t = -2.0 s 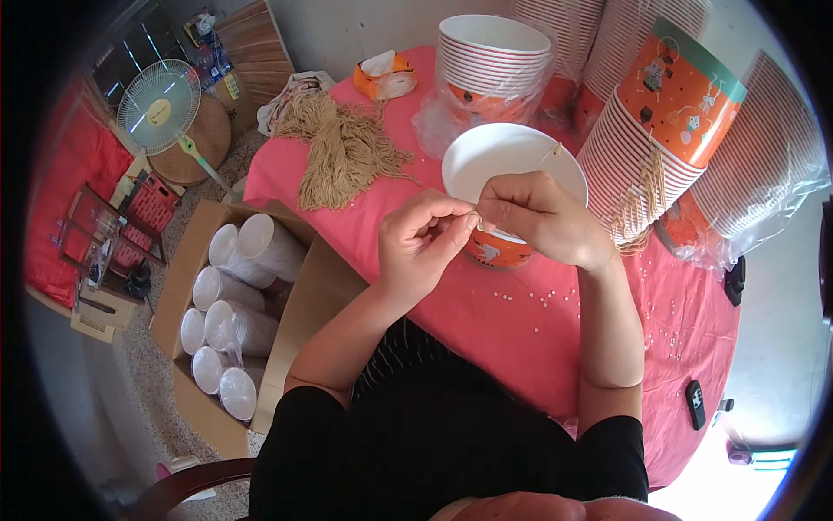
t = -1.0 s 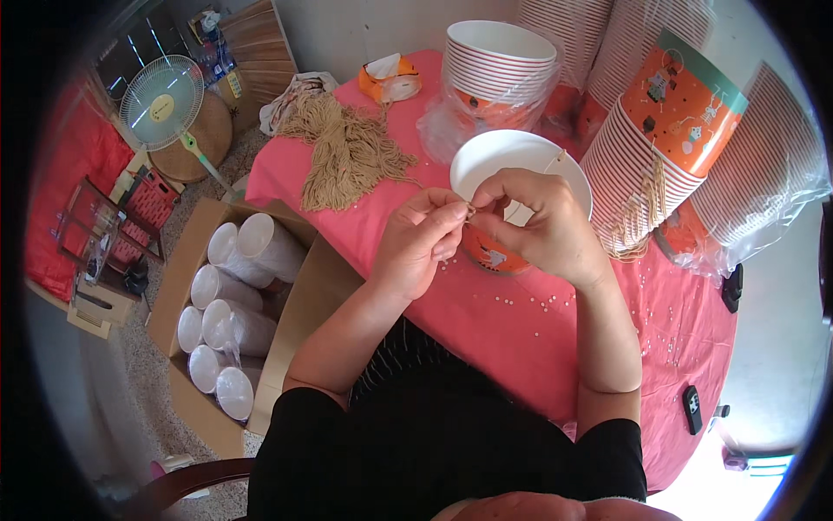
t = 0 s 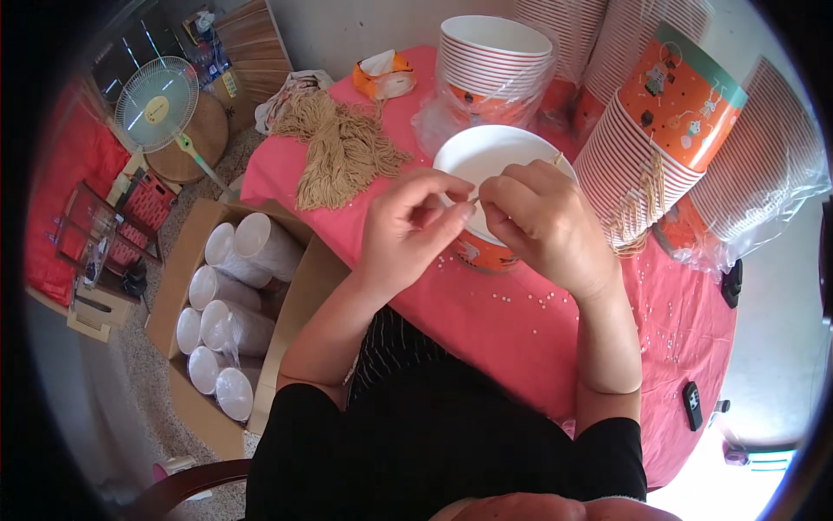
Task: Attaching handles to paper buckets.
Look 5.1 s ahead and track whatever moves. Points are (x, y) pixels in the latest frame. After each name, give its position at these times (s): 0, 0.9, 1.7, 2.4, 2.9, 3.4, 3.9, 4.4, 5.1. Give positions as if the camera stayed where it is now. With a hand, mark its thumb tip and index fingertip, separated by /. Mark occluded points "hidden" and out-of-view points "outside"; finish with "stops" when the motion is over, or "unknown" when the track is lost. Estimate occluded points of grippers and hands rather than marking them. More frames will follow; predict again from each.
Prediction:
orange paper bucket: (501, 191) (501, 191) (502, 172) (718, 75) (697, 91) (678, 103) (682, 99) (685, 90) (685, 90)
piece of tan twine: (475, 201) (503, 184) (478, 122) (710, 128) (683, 136) (691, 146) hidden hidden hidden
left hand: (462, 207)/(462, 194) (444, 217)/(452, 199) (410, 142)/(417, 142) (487, 197)/(490, 189) (496, 209)/(501, 203) (486, 209)/(490, 204) (485, 209)/(489, 205) (489, 211)/(491, 207) (484, 204)/(484, 201)
right hand: (495, 209)/(495, 198) (544, 177)/(551, 165) (560, 220)/(538, 154) unknown

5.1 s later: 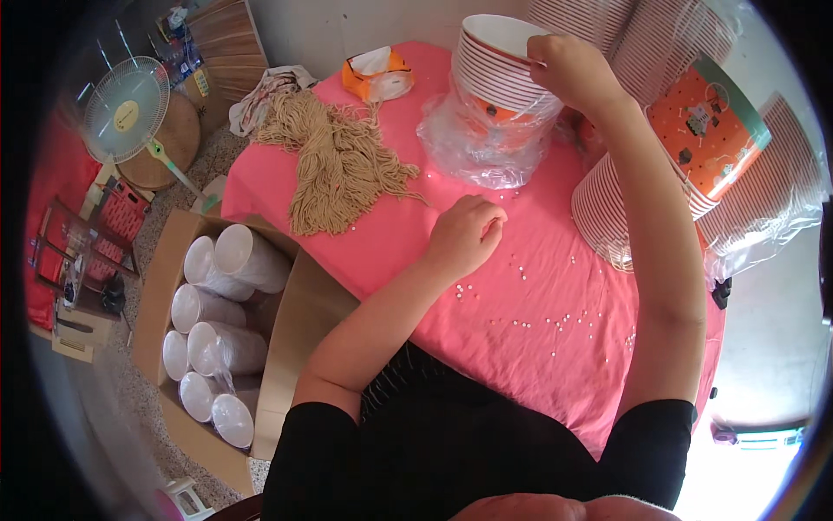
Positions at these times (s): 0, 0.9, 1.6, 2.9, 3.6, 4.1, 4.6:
orange paper bucket: (508, 46) (569, 52) (509, 145) (507, 218) (549, 240) stops
left hand: (500, 225)/(500, 222) (517, 210)/(526, 176) (455, 162)/(444, 117) (451, 265)/(415, 168) (521, 288)/(462, 183) (522, 286)/(470, 187) (516, 281)/(473, 190)
right hand: (537, 59)/(541, 57) (669, 99)/(681, 79) (611, 213)/(621, 199) (582, 229)/(570, 202) (589, 247)/(577, 225) (582, 245)/(570, 233) (574, 261)/(567, 225)

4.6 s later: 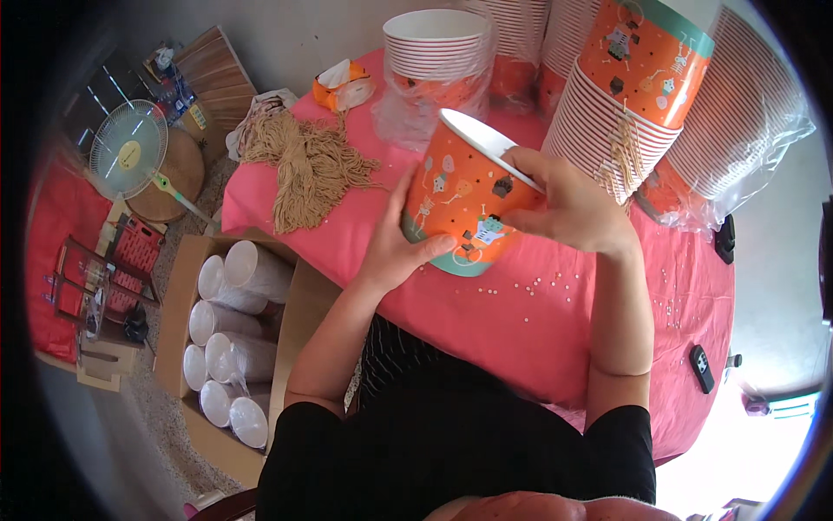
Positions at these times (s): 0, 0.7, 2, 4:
orange paper bucket: (469, 195) (494, 197) (503, 197) (504, 190)
piece of tan twine: hidden hidden (343, 201) (371, 222)
left hand: (459, 242)/(417, 168) (374, 189)/(373, 182) (370, 262)/(364, 258) (464, 250)/(461, 237)
right hand: (509, 212)/(493, 177) (500, 245)/(497, 228) (512, 253)/(515, 240) (480, 248)/(482, 224)

